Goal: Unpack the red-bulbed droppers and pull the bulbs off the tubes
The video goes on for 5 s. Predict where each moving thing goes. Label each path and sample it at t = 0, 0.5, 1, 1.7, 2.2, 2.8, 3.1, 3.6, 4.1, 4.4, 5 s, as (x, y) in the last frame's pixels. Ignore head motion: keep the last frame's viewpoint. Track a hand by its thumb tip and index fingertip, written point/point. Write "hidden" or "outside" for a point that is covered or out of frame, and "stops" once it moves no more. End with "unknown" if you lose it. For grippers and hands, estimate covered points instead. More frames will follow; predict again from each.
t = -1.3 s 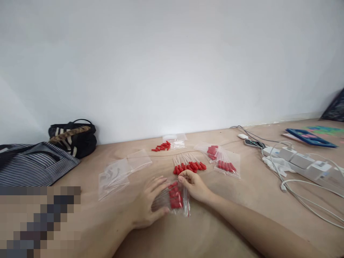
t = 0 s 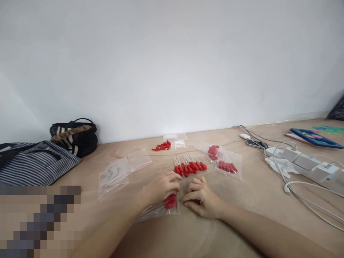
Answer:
clear zip bag for droppers: (160, 204) (161, 204) (161, 204) (160, 210) (160, 207) (166, 200) (166, 201) (166, 201) (169, 201) (168, 200) (171, 198)
bunch of red-bulbed droppers: hidden hidden hidden hidden hidden hidden hidden hidden (180, 198) (184, 199) (198, 195)
left hand: (177, 189)/(178, 195) (174, 189)/(176, 196) (175, 190)/(177, 196) (173, 192)/(176, 199) (170, 187)/(173, 196) (165, 212)/(170, 187) (167, 210)/(172, 189) (166, 213)/(172, 189) (167, 213)/(173, 192) (166, 212)/(175, 193) (165, 211)/(174, 193)
right hand: (185, 203)/(182, 204) (184, 202)/(178, 205) (179, 200)/(182, 205) (180, 200)/(183, 204) (183, 195)/(184, 201) (181, 204)/(184, 201) (177, 211)/(182, 200) (176, 214)/(182, 204) (184, 208)/(183, 195) (184, 210)/(186, 198) (199, 204)/(197, 198)

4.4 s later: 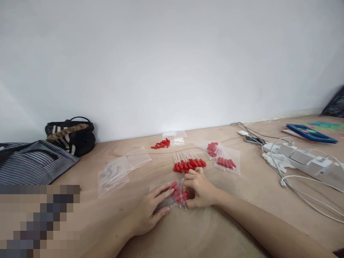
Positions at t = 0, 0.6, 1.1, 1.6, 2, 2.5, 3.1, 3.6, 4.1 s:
bunch of red-bulbed droppers: (184, 195) (198, 191) (216, 154) (204, 159) stops
bunch of red-bulbed droppers: hidden (172, 190) (172, 190) (171, 189) (171, 190) (171, 192) (173, 195) (175, 198) (188, 192)
left hand: (167, 209)/(175, 190) (165, 208)/(174, 190) (164, 208)/(173, 190) (164, 207)/(173, 190) (164, 207)/(173, 191) (164, 201)/(170, 187) (165, 203)/(171, 191) (166, 206)/(172, 193) (162, 207)/(168, 192)
right hand: (184, 206)/(186, 194) (198, 200)/(197, 194) (211, 157)/(210, 159) (202, 158)/(203, 157) (200, 162)/(199, 165) (179, 201)/(178, 193) (177, 207)/(176, 188) (177, 212)/(178, 195) (192, 204)/(188, 187)

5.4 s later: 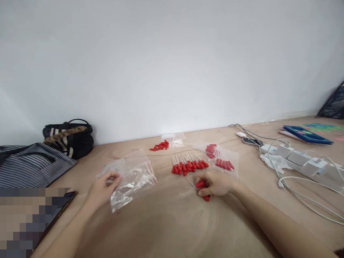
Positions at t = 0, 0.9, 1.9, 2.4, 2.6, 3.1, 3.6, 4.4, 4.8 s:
clear zip bag for droppers: (133, 185) (118, 172) stops
clear zip bag for droppers: (226, 162) (226, 162) (226, 162) (226, 162) (226, 162) (226, 162) (225, 162) (235, 162) (225, 175)
bunch of red-bulbed droppers: (200, 188) (189, 196) (167, 171) (167, 172) (164, 173) (165, 173) (168, 168) (167, 168) (164, 169)
left hand: (124, 176)/(120, 179) (188, 197)/(184, 200) (164, 166)/(163, 161) (169, 179)/(171, 171) (166, 180)/(169, 176) (162, 181)/(166, 171) (173, 176)/(170, 170) (172, 169)/(171, 166) (165, 169)/(164, 164)
right hand: (202, 195)/(200, 191) (188, 200)/(190, 202) (182, 194)/(180, 186) (191, 194)/(189, 186) (191, 194)/(189, 187) (194, 190)/(192, 188) (219, 172)/(219, 167) (236, 153)/(241, 147) unknown

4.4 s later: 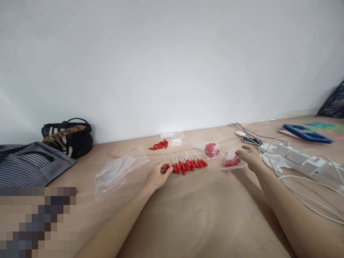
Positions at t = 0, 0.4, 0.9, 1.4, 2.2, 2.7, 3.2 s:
clear zip bag for droppers: (233, 161) (223, 174) (197, 209) (171, 208) (166, 202) (163, 205) (163, 206)
left hand: (171, 169)/(170, 166) (164, 168)/(162, 163) (160, 171)/(161, 168) (163, 203)/(168, 186) (181, 218)/(181, 187) (179, 188)/(180, 193) (177, 188)/(180, 197)

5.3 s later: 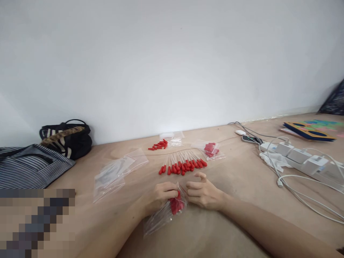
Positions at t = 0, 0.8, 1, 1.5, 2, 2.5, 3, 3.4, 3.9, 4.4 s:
clear zip bag for droppers: (166, 210) (171, 199) (170, 197) (170, 197) (171, 195) (175, 190) (176, 188) (175, 188) (171, 189) (171, 188)
bunch of red-bulbed droppers: hidden hidden hidden hidden (183, 194) (185, 186) (196, 178) (199, 185) (206, 180) (209, 155)
left hand: (174, 193)/(179, 201) (169, 215)/(177, 191) (167, 209)/(175, 191) (169, 206)/(175, 191) (169, 204)/(174, 189) (168, 200)/(175, 187) (167, 200)/(174, 186) (167, 199)/(174, 187) (162, 200)/(169, 188) (161, 200)/(168, 188)
right hand: (186, 193)/(188, 199) (183, 205)/(182, 197) (183, 212)/(180, 195) (182, 207)/(182, 196) (184, 202)/(183, 197) (183, 190)/(183, 187) (198, 181)/(196, 178) (195, 195)/(193, 184) (203, 183)/(202, 183) (208, 156)/(209, 162)

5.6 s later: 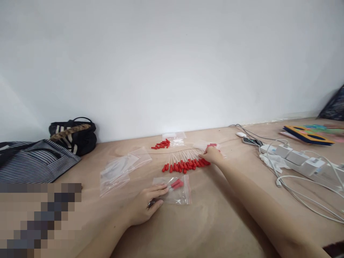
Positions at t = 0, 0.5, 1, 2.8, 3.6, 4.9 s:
clear zip bag for droppers: (174, 191) (173, 191) (174, 189) hidden (122, 170) (122, 170)
bunch of red-bulbed droppers: (176, 185) (177, 186) (180, 186) (195, 177) (173, 166) hidden

